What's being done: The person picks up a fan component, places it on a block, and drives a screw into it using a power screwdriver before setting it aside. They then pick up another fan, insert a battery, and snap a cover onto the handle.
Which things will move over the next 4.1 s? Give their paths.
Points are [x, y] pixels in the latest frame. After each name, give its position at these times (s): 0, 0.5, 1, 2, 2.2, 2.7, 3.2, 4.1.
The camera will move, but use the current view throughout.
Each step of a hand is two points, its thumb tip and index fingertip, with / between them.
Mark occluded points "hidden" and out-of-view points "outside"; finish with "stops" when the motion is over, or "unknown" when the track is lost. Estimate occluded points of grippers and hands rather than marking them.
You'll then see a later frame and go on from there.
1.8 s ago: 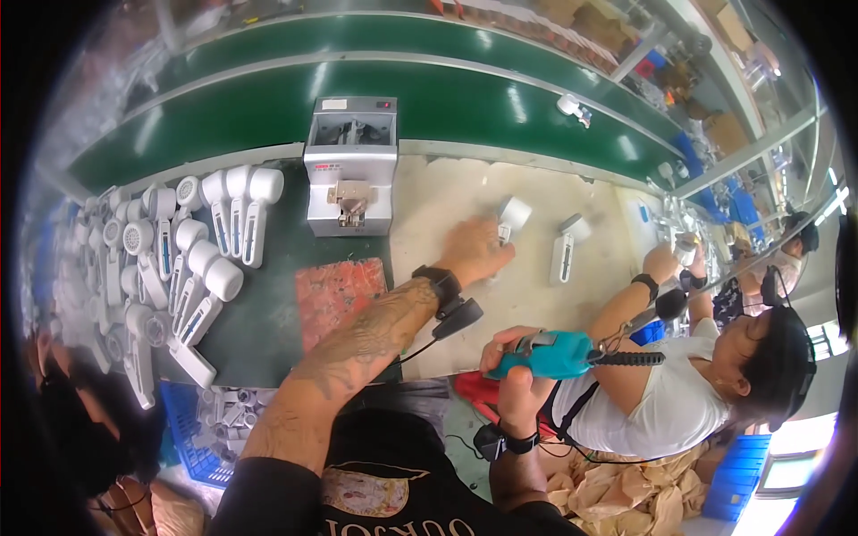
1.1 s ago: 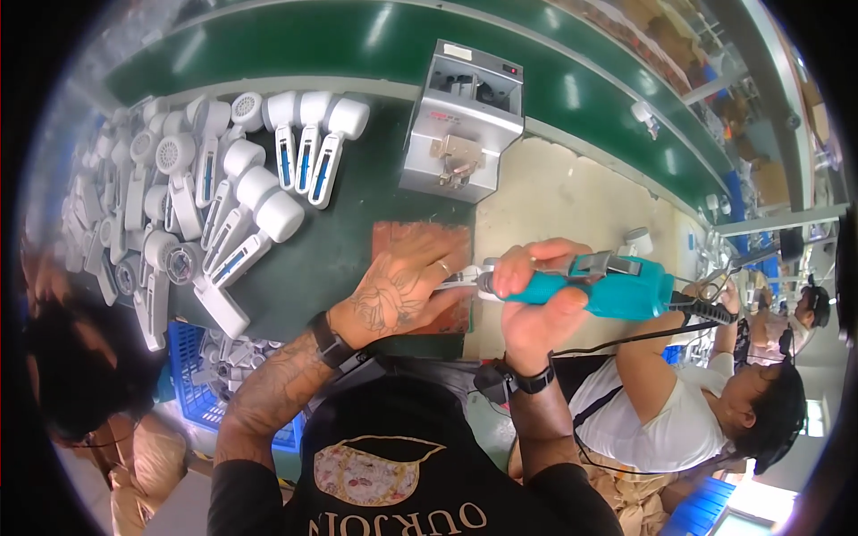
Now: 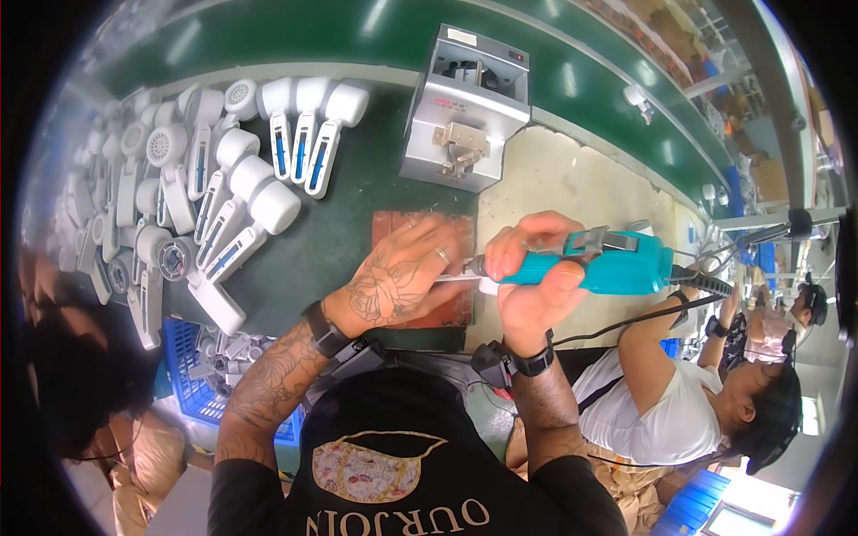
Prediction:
teal power screwdriver: [597, 265] [597, 260] [614, 236] [592, 201] [584, 207] [572, 205] [551, 101] [582, 245]
white handheld fan: [464, 275] [465, 277] [471, 277] [469, 257] [467, 259] [462, 258] [451, 256] [465, 256]
left hand: [453, 288]/[453, 264] [455, 291]/[450, 268] [460, 280]/[462, 254] [460, 274]/[462, 238] [460, 274]/[460, 239] [459, 274]/[464, 229] [454, 267]/[461, 232] [451, 267]/[458, 240]
right hand: [577, 284]/[526, 216] [573, 278]/[519, 210] [609, 246]/[536, 180] [556, 197]/[522, 175] [548, 206]/[518, 185] [526, 202]/[506, 201] [510, 89]/[491, 95] [539, 246]/[515, 221]

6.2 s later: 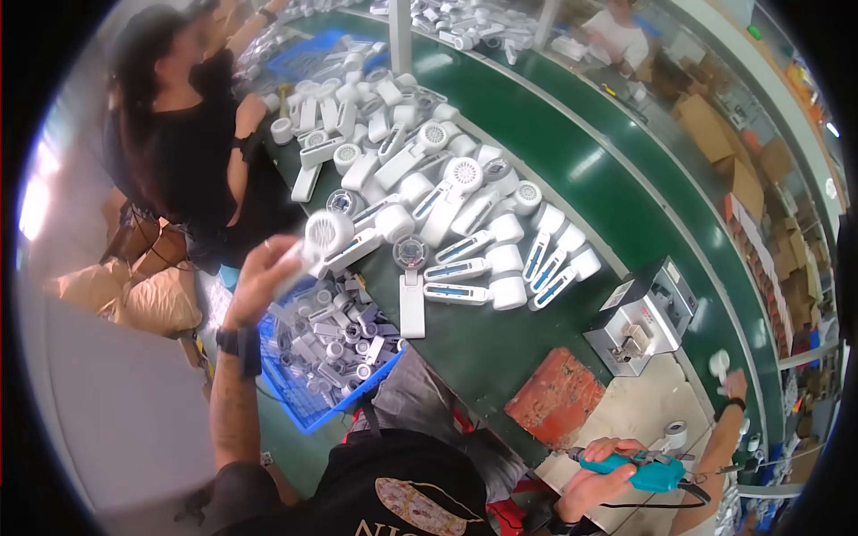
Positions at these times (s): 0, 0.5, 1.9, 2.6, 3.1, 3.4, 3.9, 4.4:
teal power screwdriver: [638, 472] [634, 481] [640, 512] [703, 352] [693, 395] [682, 406] [675, 399] [692, 344]
white handheld fan: [311, 249] [411, 106] hidden hidden hidden hidden hidden hidden
white handheld fan: hidden [672, 444] [659, 436] [591, 400] [600, 407] [601, 406] [600, 403] [589, 398]
left hand: [304, 257]/[310, 246] [406, 115]/[394, 106] [638, 438]/[642, 427] [576, 415]/[599, 392] stops
right hand: [633, 474]/[623, 445] [620, 481]/[614, 453] [630, 505]/[630, 477] [690, 336]/[677, 326] [678, 375]/[662, 364] [666, 392]/[653, 379] [659, 387]/[643, 383] [679, 327]/[670, 323]

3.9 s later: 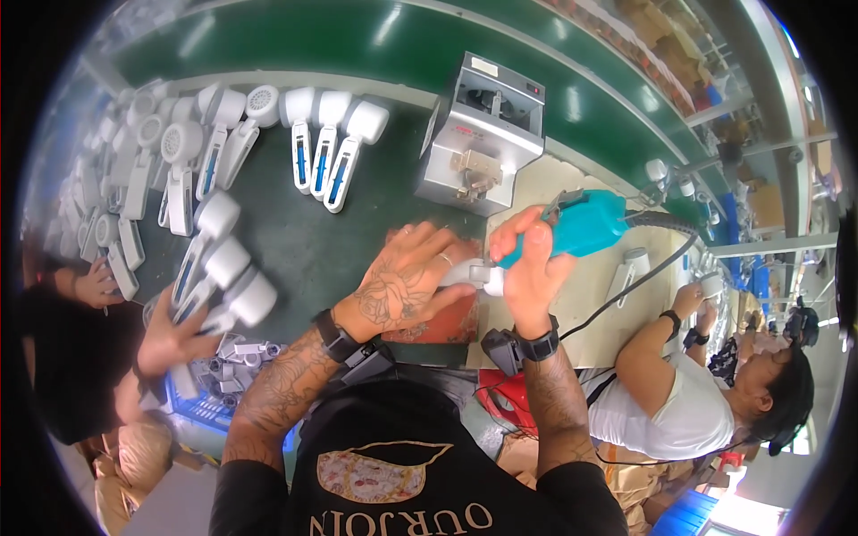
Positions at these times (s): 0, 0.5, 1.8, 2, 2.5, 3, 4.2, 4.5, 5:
teal power screwdriver: [574, 226] [558, 147] [585, 273] [634, 339] [600, 339] [605, 383] [626, 309] [605, 298] [606, 302]
white handheld fan: [475, 275] [456, 278] [477, 291] [439, 314] [131, 263] hidden hidden hidden hidden
white handheld fan: [629, 273] [629, 273] [629, 273] [629, 273] [629, 273] [629, 273] [486, 293] [474, 299] [477, 303]
left hand: [464, 290]/[473, 250] [467, 291]/[472, 255] [466, 297]/[478, 270] [421, 321]/[421, 296] [162, 274]/[136, 271] [541, 284]/[549, 255] [462, 309]/[473, 279] [458, 314]/[472, 278] [463, 318]/[463, 294]
right hand: [538, 223]/[518, 223] [523, 134]/[509, 133] [578, 274]/[549, 263] [650, 345]/[609, 311] [609, 352]/[566, 319] [574, 395]/[561, 349] [612, 317]/[570, 270] [591, 307]/[551, 257] [574, 310]/[542, 255]

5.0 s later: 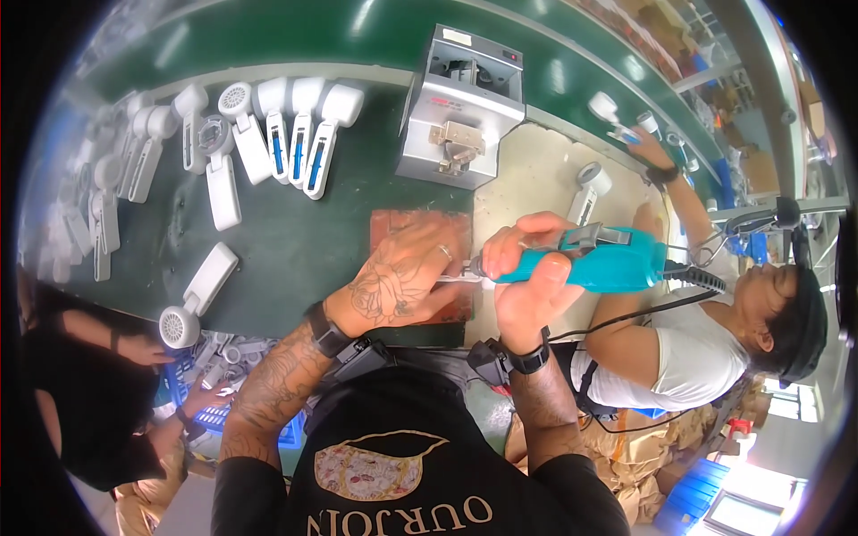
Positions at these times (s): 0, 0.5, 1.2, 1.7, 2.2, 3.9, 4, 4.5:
teal power screwdriver: [595, 261] [594, 263] [611, 265] [550, 102] [592, 176] [598, 216] [587, 217] [579, 220]
white handheld fan: [465, 275] [467, 276] [466, 272] [449, 244] [470, 245] [467, 235] stops
left hand: [453, 291]/[450, 266] [457, 292]/[447, 271] [448, 288]/[463, 253] [450, 264]/[461, 223] [453, 261]/[462, 222] [454, 248]/[463, 219] stops
right hand: [561, 270]/[525, 218] [554, 271]/[522, 219] [583, 273]/[536, 213] [510, 89]/[488, 94] [538, 155]/[514, 150] [565, 208]/[533, 185] [556, 214]/[525, 191] [535, 218]/[513, 212]

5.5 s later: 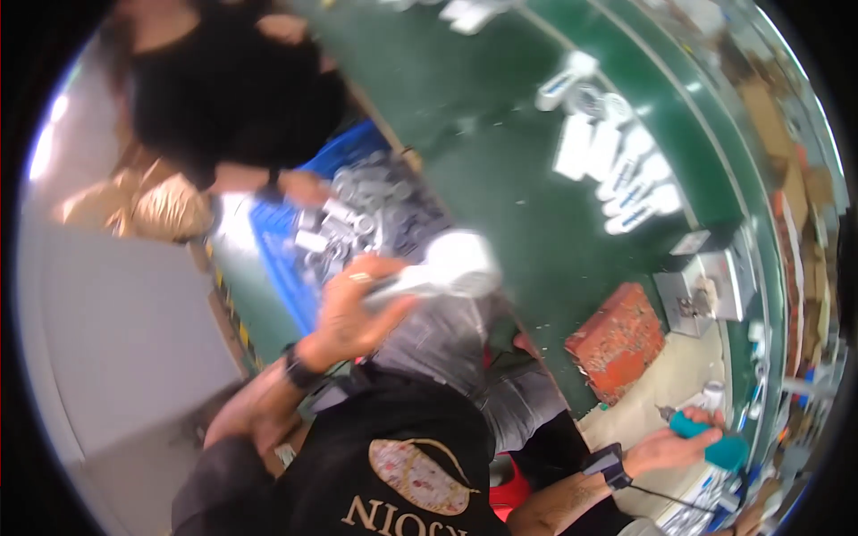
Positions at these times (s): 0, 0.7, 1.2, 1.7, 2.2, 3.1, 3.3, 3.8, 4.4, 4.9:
teal power screwdriver: [708, 438] [705, 404] [700, 404] [696, 402] [694, 410] [692, 391] stops
bunch of white handheld fans: [610, 150] [619, 143] [574, 101] [562, 59] stops
left hand: [408, 302]/[405, 274] [640, 240]/[656, 165] [595, 152]/[591, 109] [628, 136]/[631, 104] [650, 228]/[650, 213] [645, 232]/[650, 215] [644, 233]/[652, 213] [644, 235]/[654, 216] stops
right hand: [718, 435]/[714, 411] [705, 394]/[706, 382] [697, 391]/[701, 377] [692, 389]/[699, 376] [688, 396]/[697, 380] [684, 392]/[698, 368] stops

